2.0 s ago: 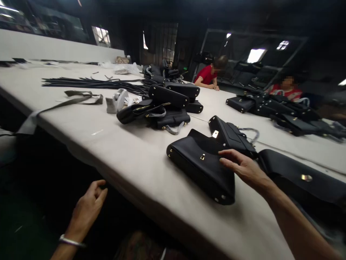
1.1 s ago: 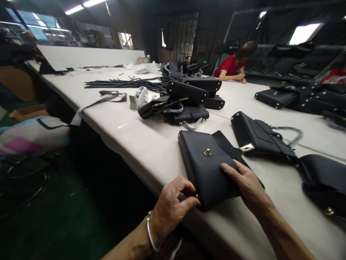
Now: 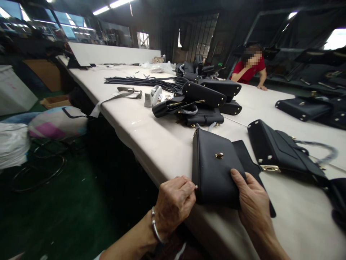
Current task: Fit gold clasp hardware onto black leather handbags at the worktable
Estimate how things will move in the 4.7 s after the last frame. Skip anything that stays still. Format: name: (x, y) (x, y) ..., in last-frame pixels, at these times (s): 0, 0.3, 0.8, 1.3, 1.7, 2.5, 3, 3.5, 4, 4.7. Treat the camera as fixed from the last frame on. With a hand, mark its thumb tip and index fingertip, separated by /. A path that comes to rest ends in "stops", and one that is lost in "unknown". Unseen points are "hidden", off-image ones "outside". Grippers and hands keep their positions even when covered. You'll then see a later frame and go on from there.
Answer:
black leather handbag with gold clasp: (223, 168) (223, 169) (223, 168) (223, 167) (223, 167) (261, 169) (255, 174) (252, 174) (260, 181) (262, 193)
left hand: (192, 188)/(196, 193) (181, 178)/(183, 183) (191, 190)/(191, 192) (188, 188)/(190, 195) (184, 184)/(187, 190) (138, 174)/(144, 173) (139, 169)/(144, 167) (140, 164)/(146, 161) (142, 166)/(148, 161) (208, 173)/(217, 191)
right hand: (232, 169)/(231, 171) (231, 169)/(231, 172) (231, 171)/(232, 170) (231, 170)/(232, 171) (231, 170)/(231, 172) (245, 165)/(253, 176) (269, 207)/(250, 200) (252, 201)/(243, 187) (231, 193)/(222, 175) unknown

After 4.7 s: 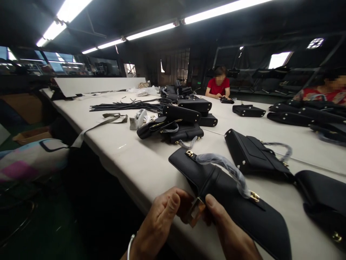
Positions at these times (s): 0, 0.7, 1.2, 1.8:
left hand: (179, 191)/(193, 207) (193, 191)/(191, 202) (195, 194)/(192, 197) (201, 204)/(197, 199)

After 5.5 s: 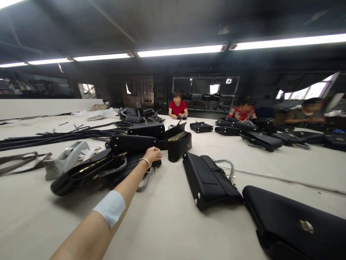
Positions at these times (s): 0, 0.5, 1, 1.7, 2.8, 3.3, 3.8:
black leather handbag with gold clasp: (210, 180) (210, 180) (204, 185) (194, 207) (178, 253) (187, 243) (187, 244)
left hand: (162, 148)/(162, 150) (191, 152)/(187, 151) (183, 162)/(180, 159) (155, 200)/(154, 191) (145, 241)/(140, 242) outside (191, 248)/(193, 246)

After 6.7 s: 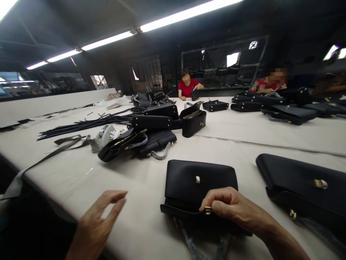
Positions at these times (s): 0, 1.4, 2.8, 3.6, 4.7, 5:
black leather handbag with gold clasp: (202, 194) (206, 189) (205, 196) (193, 175) (184, 170) (179, 172)
left hand: (123, 202)/(122, 197) (192, 198)/(190, 202) unknown
right hand: (208, 204)/(204, 214) (210, 238)/(202, 215) (222, 170)/(222, 171) (239, 196)/(229, 170) (196, 193)/(202, 170) (190, 201)/(194, 178)

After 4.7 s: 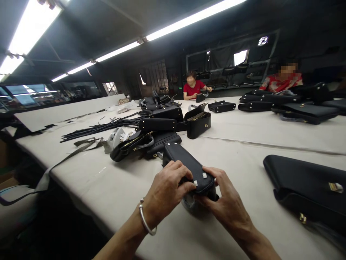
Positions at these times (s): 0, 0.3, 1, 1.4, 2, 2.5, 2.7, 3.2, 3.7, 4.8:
left hand: (192, 183)/(192, 182) (187, 193)/(185, 188) (187, 197)/(185, 196) (186, 187)/(191, 185) (192, 189)/(187, 189) (188, 176)/(189, 178) (188, 183)/(190, 181) (184, 187)/(184, 186) (184, 190)/(184, 185) (184, 185)/(185, 191)
right hand: (199, 191)/(204, 169) (193, 198)/(196, 176) (195, 196)/(196, 177) (197, 192)/(200, 172) (198, 190)/(201, 172) (199, 191)/(201, 171) (198, 192)/(200, 172) (197, 195)/(196, 176) (196, 195)/(197, 176) (198, 192)/(199, 174)

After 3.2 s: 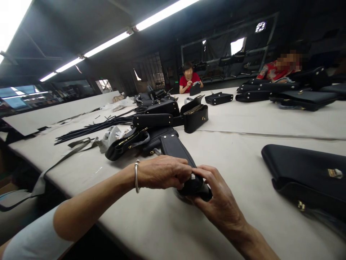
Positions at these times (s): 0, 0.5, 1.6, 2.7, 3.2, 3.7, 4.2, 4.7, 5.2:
left hand: (179, 184)/(179, 183) (180, 187)/(180, 183) (180, 182)/(181, 189) (182, 182)/(183, 185) (187, 181)/(186, 193) (176, 170)/(175, 176) (183, 166)/(191, 171) (191, 173)/(191, 178) (198, 168)/(195, 175)
right hand: (194, 191)/(193, 172) (193, 191)/(193, 172) (195, 188)/(195, 169) (195, 188)/(195, 169) (198, 187)/(197, 168) (195, 187)/(197, 168) (196, 188)/(196, 169) (193, 188)/(200, 162) (193, 185)/(199, 164)

